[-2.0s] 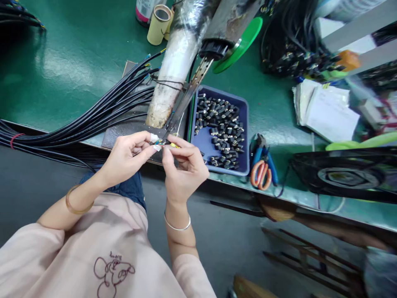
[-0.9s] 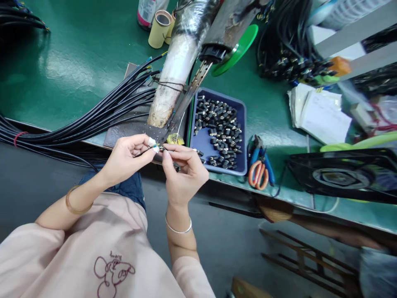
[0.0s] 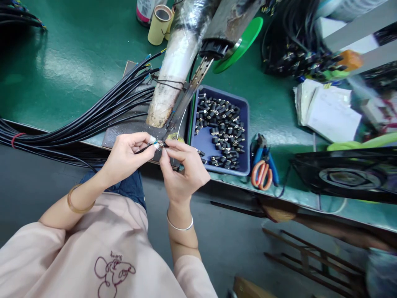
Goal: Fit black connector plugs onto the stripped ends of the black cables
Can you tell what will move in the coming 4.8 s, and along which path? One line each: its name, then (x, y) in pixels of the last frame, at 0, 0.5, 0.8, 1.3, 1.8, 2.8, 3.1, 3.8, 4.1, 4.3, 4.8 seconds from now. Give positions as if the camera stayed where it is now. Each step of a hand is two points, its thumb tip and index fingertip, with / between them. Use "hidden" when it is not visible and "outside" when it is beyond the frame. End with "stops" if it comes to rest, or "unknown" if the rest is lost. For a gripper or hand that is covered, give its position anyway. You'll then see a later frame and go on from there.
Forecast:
black cable with stripped end: (144, 148) (144, 147) (143, 148) (142, 154) (142, 156) (144, 145) (143, 152) (136, 164) (138, 164) stops
black connector plug: (164, 144) (165, 142) (163, 146) (164, 151) (163, 152) (166, 142) (165, 150) (164, 163) stops
silver solder wire: (181, 124) (181, 122) (182, 123) (182, 126) (180, 127) (183, 120) (176, 129) (190, 125) (194, 127) stops
left hand: (158, 148)/(154, 152) (156, 145)/(153, 151) (158, 149)/(151, 154) (155, 154)/(150, 157) (156, 157)/(153, 163) (159, 145)/(154, 151) (156, 153)/(154, 159) (154, 166)/(153, 170) stops
right hand: (164, 151)/(161, 154) (163, 149)/(162, 151) (161, 154)/(158, 158) (165, 156)/(166, 159) (165, 153)/(167, 156) (164, 149)/(163, 154) (177, 155)/(178, 157) (163, 167)/(160, 164) (169, 171)/(164, 163) (169, 170)/(164, 160) (166, 170)/(160, 160)

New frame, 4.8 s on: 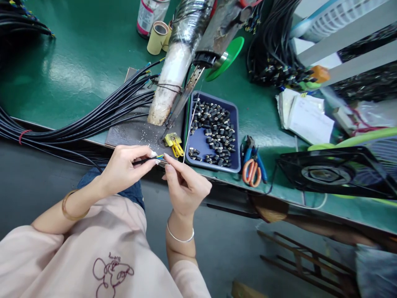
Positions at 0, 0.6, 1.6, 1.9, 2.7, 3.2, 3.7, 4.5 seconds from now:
black cable with stripped end: (141, 161) (144, 161) (143, 163) (143, 157) (143, 162) (141, 163) (140, 157) (145, 145)
black connector plug: (165, 159) (164, 163) (164, 162) (166, 157) (164, 163) (167, 164) (165, 156) (166, 143)
silver solder wire: (190, 126) (192, 125) (188, 127) (190, 127) (189, 128) (187, 125) (185, 124) (187, 115)
left hand: (156, 160)/(152, 167) (157, 163)/(153, 169) (156, 165)/(153, 170) (155, 161)/(153, 165) (156, 164)/(152, 170) (158, 168)/(156, 168) (154, 159)/(153, 162) (159, 147)/(154, 152)
right hand: (166, 165)/(161, 156) (161, 167)/(159, 160) (164, 167)/(160, 162) (160, 170)/(154, 168) (160, 167)/(157, 165) (167, 164)/(164, 159) (179, 165)/(176, 154) (165, 152)/(165, 157)

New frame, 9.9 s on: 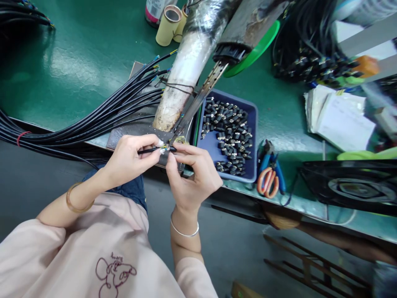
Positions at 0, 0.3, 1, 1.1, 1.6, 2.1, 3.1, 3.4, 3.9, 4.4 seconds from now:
black cable with stripped end: (148, 150) (147, 154) (143, 157) (143, 157) (146, 157) (150, 150) (149, 151) (149, 149) (148, 154) (148, 171)
black connector plug: (172, 149) (171, 153) (169, 157) (170, 157) (172, 153) (173, 146) (174, 147) (174, 145) (172, 151) (172, 176)
silver solder wire: (192, 123) (195, 124) (198, 129) (203, 125) (195, 125) (195, 122) (191, 122) (192, 122) (191, 123) (211, 122)
left hand: (160, 151)/(159, 157) (159, 156)/(157, 160) (156, 160)/(154, 165) (156, 158)/(154, 163) (158, 158)/(157, 163) (160, 151)/(162, 153) (162, 151)/(160, 156) (161, 150)/(162, 154) (161, 156)/(156, 162) (160, 175)/(159, 179)
right hand: (169, 155)/(170, 161) (171, 158)/(172, 162) (203, 170)/(207, 165) (218, 178)/(231, 170) (171, 161)/(170, 166) (171, 156)/(170, 161) (171, 154)/(170, 157) (170, 153)/(169, 155) (170, 159)/(171, 164) (175, 169)/(173, 186)

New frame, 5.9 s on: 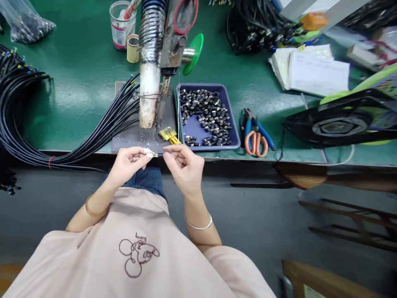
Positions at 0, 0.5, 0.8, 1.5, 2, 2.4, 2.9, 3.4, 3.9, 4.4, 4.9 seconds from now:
black cable with stripped end: (141, 155) (141, 152) (143, 147) (142, 142) (142, 141) (142, 144) (142, 144) (142, 145) (142, 149) (134, 169) (114, 125)
black connector plug: (161, 155) (162, 148) (160, 143) (161, 137) (160, 138) (161, 140) (161, 139) (160, 139) (160, 143) hidden hidden
silver solder wire: (179, 112) (174, 109) (172, 110) (174, 104) (173, 102) (172, 105) (171, 106) (171, 104) (170, 107) (201, 110) (192, 92)
left hand: (158, 157)/(153, 158) (160, 152)/(154, 152) (159, 147)/(152, 147) (161, 139)/(152, 143) (159, 140)/(151, 144) (159, 142)/(152, 145) (159, 142)/(154, 144) (159, 144)/(153, 144) (154, 148)/(155, 150) (148, 170)/(148, 168) (117, 124)/(119, 125)
right hand: (162, 153)/(162, 153) (165, 150)/(163, 147) (179, 147)/(179, 143) (164, 145)/(163, 150) (161, 145)/(161, 152) (162, 144)/(162, 150) (162, 143)/(160, 148) (160, 145)/(159, 150) (162, 146)/(161, 151) (221, 141)/(220, 136) (197, 122)/(202, 125)

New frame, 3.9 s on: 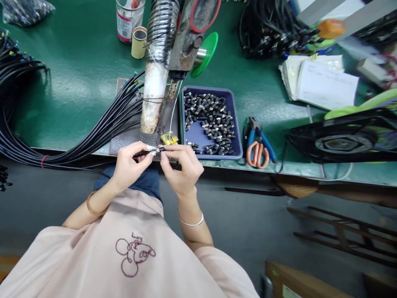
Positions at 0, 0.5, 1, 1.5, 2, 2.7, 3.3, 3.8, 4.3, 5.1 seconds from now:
black cable with stripped end: (141, 154) (132, 173) (113, 125) hidden hidden hidden hidden hidden hidden hidden
black cable with stripped end: hidden hidden hidden (120, 170) (154, 158) (142, 155) (142, 156) (142, 161) (141, 159) (146, 162)
black connector plug: hidden hidden (203, 125) (205, 158) (204, 141) (166, 151) (158, 153) (157, 152) (161, 152) (160, 155)
silver solder wire: (174, 112) (207, 119) (197, 95) (194, 127) (204, 111) (183, 107) (178, 106) (177, 104) (178, 106) (178, 108)
left hand: (153, 153)/(155, 156) (146, 175)/(146, 173) (116, 124)/(118, 126) (126, 177)/(125, 170) (166, 163)/(161, 161) (157, 157)/(151, 158) (159, 160)/(152, 159) (160, 167)/(154, 168) (157, 160)/(153, 164) (155, 164)/(154, 169)
right hand: (163, 153)/(161, 158) (225, 154)/(226, 148) (200, 127)/(204, 131) (202, 155)/(211, 162) (205, 145)/(201, 150) (169, 154)/(164, 157) (158, 157)/(154, 157) (159, 158)/(155, 162) (161, 159)/(158, 158) (160, 163)/(155, 166)

